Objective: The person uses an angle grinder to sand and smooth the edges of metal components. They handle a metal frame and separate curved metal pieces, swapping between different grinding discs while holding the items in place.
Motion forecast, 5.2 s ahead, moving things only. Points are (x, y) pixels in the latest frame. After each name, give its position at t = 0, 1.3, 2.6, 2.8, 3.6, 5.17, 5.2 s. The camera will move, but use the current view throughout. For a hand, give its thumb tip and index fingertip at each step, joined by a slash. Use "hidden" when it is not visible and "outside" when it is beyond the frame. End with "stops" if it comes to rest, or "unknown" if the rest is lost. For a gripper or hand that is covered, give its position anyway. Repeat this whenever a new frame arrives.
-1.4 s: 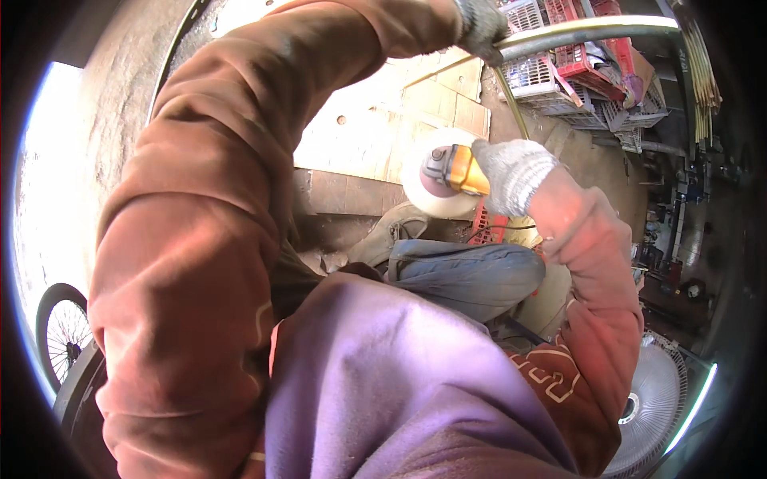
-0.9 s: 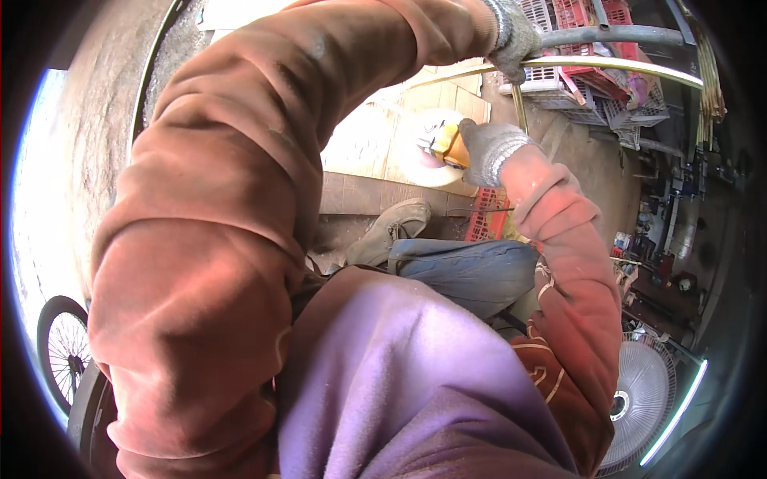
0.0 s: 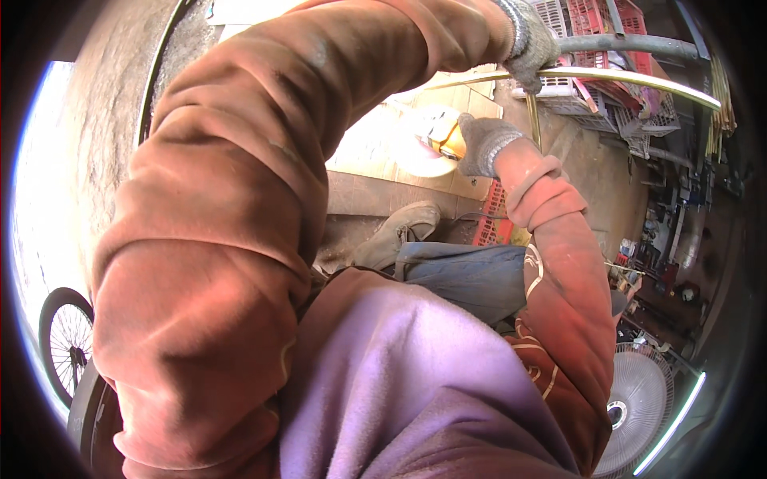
yellow angle grinder with sanding disc: (451, 137) (443, 125) (422, 136) (421, 135) (416, 135) (406, 138) (406, 138)
left hand: (531, 85)/(538, 68) (534, 92)/(534, 73) (529, 79)/(543, 69) (527, 79)/(540, 67) (527, 77)/(536, 63) (528, 72)/(537, 50) (529, 72)/(536, 50)
right hand: (467, 165)/(471, 130) (452, 156)/(456, 123) (435, 163)/(438, 132) (433, 162)/(436, 128) (429, 162)/(430, 126) (422, 163)/(415, 130) (422, 162)/(416, 130)

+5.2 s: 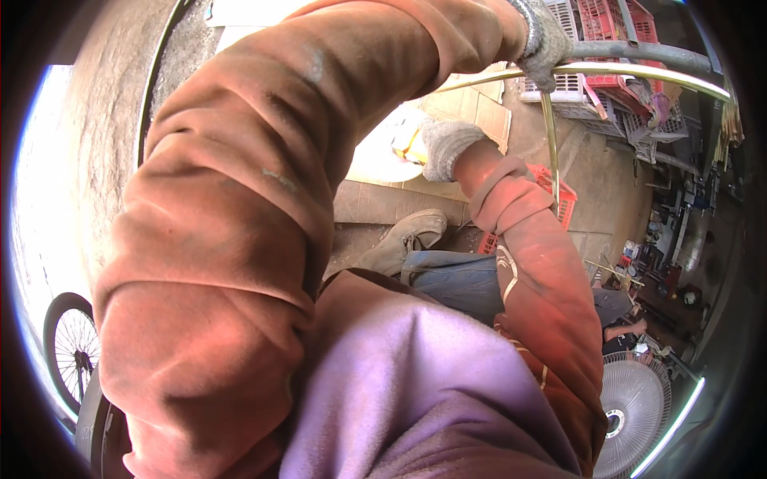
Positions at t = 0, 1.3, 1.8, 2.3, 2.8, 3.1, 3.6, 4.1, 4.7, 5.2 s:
yellow angle grinder with sanding disc: (413, 146) (458, 136) (460, 130) (455, 130) (458, 146) (460, 157) (463, 148) (475, 136) (475, 129) (465, 142)
left hand: (543, 84)/(551, 60) (539, 88)/(548, 73) (541, 85)/(552, 68) (542, 88)/(552, 72) (546, 85)/(555, 64) (546, 85)/(554, 64) (542, 88)/(543, 67) (544, 89)/(548, 71) stops
right hand: (429, 171)/(423, 137) (467, 165)/(471, 135) (467, 159)/(471, 132) (463, 158)/(465, 128) (472, 171)/(476, 138) (478, 179)/(482, 146) (477, 176)/(485, 142) (475, 168)/(483, 139) (474, 161)/(479, 137) (472, 173)/(476, 144)

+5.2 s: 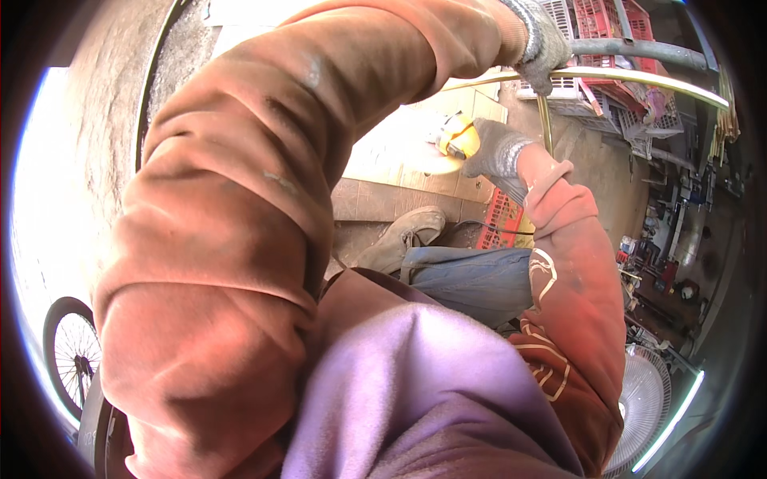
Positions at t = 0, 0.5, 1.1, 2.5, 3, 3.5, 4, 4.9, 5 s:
yellow angle grinder with sanding disc: (463, 140) (457, 156) (456, 162) (460, 202) (493, 209) (461, 219) (392, 199) (361, 164) (363, 164)
gold metal tube frame: (539, 73) (540, 68) (539, 64) (390, 31) outside (458, 33) (458, 28) (437, 10) (436, 10)
left hand: (541, 88)/(550, 71) (540, 85)/(542, 66) (536, 77)/(538, 54) (431, 30)/(416, 28) outside (478, 32)/(446, 43) (473, 32)/(439, 30) (449, 16)/(423, 22) (448, 16)/(423, 22)
right hand: (470, 170)/(474, 141) (475, 175)/(477, 141) (473, 187)/(478, 151) (463, 195)/(444, 193) (499, 202)/(479, 197) (456, 222)/(443, 217) (383, 227)/(376, 198) (348, 184)/(356, 169) (349, 182)/(356, 169)

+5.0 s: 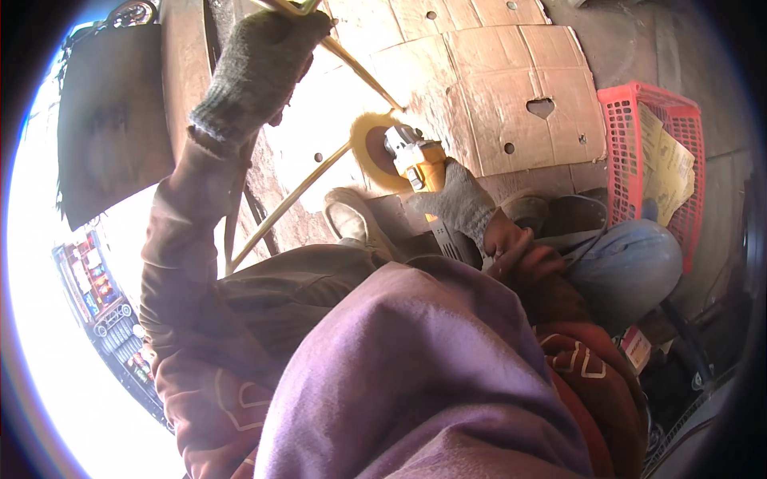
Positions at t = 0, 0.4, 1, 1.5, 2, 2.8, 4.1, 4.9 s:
yellow angle grinder with sanding disc: (424, 170) (430, 166) (434, 170) (412, 179) (424, 166) (424, 169) (413, 166) (423, 163)
gold metal tube frame: (312, 26) (312, 24) (334, 153) (317, 170) (299, 48) (297, 179) (236, 49) (249, 35)
left hand: (324, 20)/(318, 43) (332, 13)/(326, 35) (324, 3)/(312, 30) (288, 21)/(284, 47) (290, 17)/(289, 45) (262, 23)/(264, 38) (246, 37)/(254, 50) (262, 33)/(265, 47)
right hand: (408, 197)/(426, 175) (418, 191)/(430, 170) (424, 197)/(432, 174) (403, 209)/(405, 181) (413, 194)/(419, 170) (415, 197)/(423, 172) (401, 195)/(410, 168) (410, 189)/(422, 164)

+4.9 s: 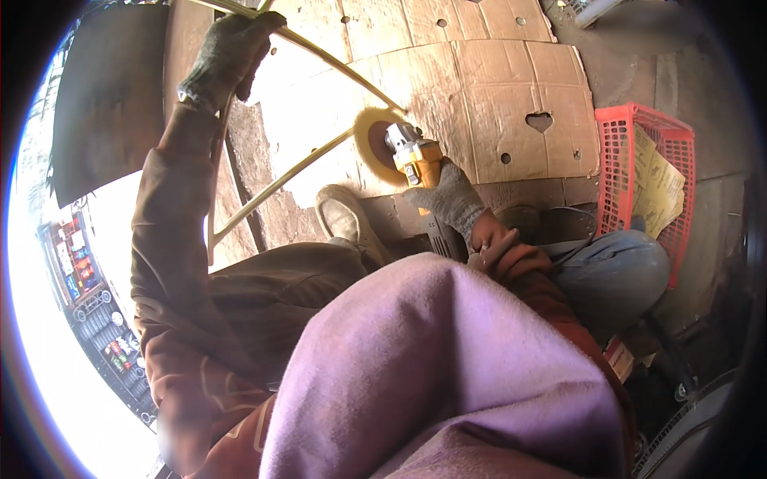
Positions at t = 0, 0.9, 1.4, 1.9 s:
gold metal tube frame: (264, 22) (252, 27) stops
left hand: (277, 21)/(277, 36) (267, 22)/(261, 46) stops

